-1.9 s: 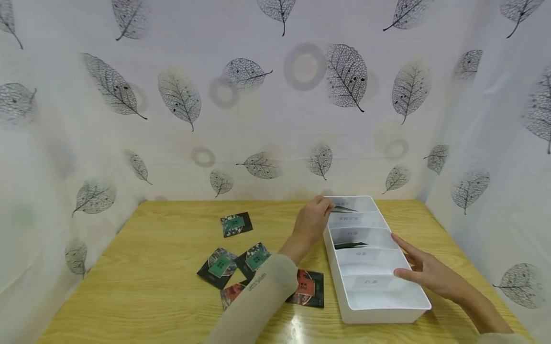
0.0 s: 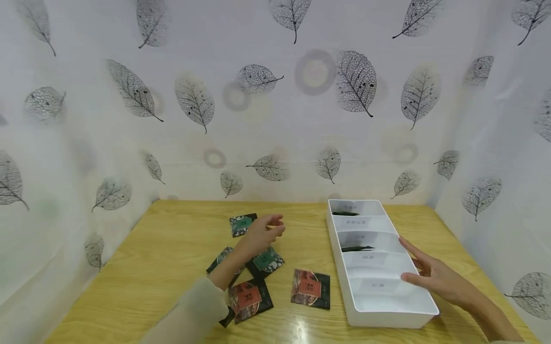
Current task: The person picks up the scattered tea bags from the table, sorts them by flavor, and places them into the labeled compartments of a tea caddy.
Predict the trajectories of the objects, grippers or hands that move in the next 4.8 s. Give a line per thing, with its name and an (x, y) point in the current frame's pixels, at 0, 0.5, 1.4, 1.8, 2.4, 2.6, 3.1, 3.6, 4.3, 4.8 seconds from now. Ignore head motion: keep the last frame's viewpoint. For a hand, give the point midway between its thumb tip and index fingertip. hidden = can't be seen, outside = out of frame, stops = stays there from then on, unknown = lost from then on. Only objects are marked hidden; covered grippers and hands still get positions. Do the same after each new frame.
green and black floral tea bag: (265, 261) (265, 261) (265, 261) (265, 261) (267, 260) (267, 260) (267, 260) (266, 258) (287, 237) (319, 222)
left hand: (284, 222) (253, 231) (253, 242) (264, 247) (269, 252) (270, 252) (269, 252) (266, 244) (283, 225) (313, 215)

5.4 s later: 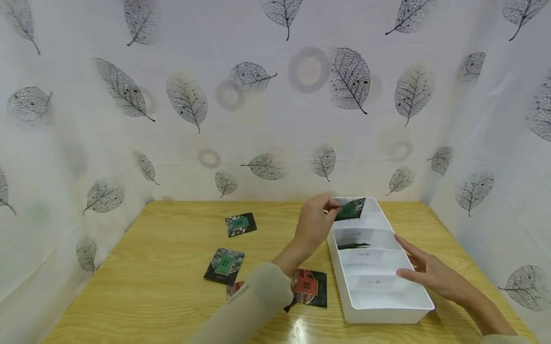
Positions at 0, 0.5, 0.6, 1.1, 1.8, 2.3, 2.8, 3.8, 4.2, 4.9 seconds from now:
green and black floral tea bag: (349, 210) (351, 226) stops
red and black tea bag: (236, 290) (236, 290) (236, 290) (236, 290) (236, 290) (236, 290) (236, 290) (251, 303) (258, 300) (255, 294)
left hand: (341, 209) (343, 229) (343, 230) (338, 227) (327, 228) (299, 234) (274, 253) (250, 300) (257, 293) (248, 291)

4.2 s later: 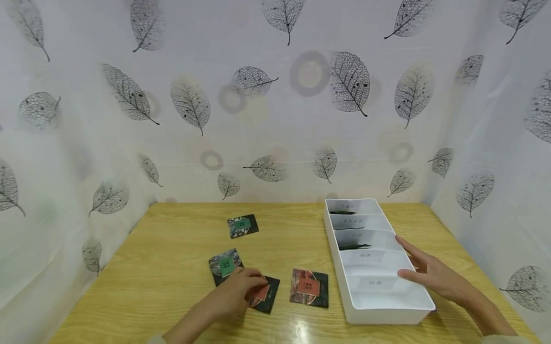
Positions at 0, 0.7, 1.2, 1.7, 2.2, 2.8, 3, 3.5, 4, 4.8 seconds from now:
red and black tea bag: (260, 293) (259, 290) (264, 289) (267, 292) (268, 289) (269, 261) (272, 257) (293, 255) (353, 259) (383, 304)
left hand: (259, 293) (250, 291) (256, 290) (262, 290) (263, 285) (259, 254) (260, 250) (282, 248) (343, 259) (374, 307)

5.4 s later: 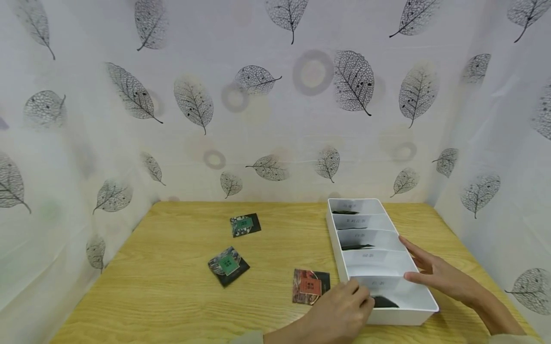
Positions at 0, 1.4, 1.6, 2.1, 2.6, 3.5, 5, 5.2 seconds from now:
green and black tea bag: (229, 267) (229, 267) (229, 267) (229, 267) (229, 267) (232, 267) (247, 250) (254, 247)
left hand: (370, 308) (297, 270) (275, 262) (231, 252) (214, 256) (225, 264) (237, 244) (244, 242)

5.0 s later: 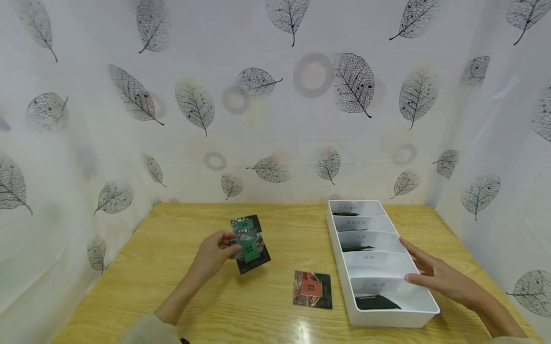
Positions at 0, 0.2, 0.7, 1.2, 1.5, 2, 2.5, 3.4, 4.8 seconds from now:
green and black tea bag: (250, 251) (257, 248) (267, 248) (295, 239) (326, 242) (366, 247) (376, 276) (368, 274) (366, 273)
left hand: (238, 245) (245, 243) (254, 241) (283, 234) (313, 237) (352, 250) (361, 275) (352, 279) (303, 287)

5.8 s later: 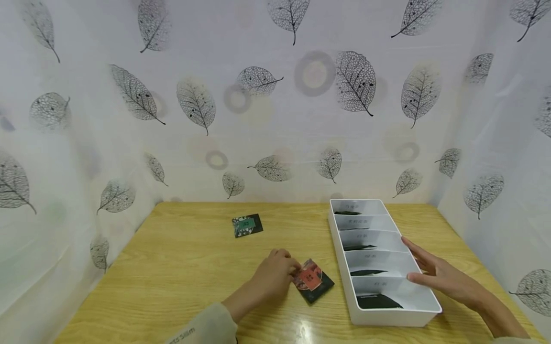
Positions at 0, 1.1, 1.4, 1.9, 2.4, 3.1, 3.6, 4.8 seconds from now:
red and black tea bag: (313, 281) (312, 279) (308, 278) (306, 260) (312, 258) (353, 264) (372, 280) (371, 302)
left hand: (296, 274) (309, 273) (306, 266) (299, 248) (306, 244) (345, 246) (362, 274) (365, 309)

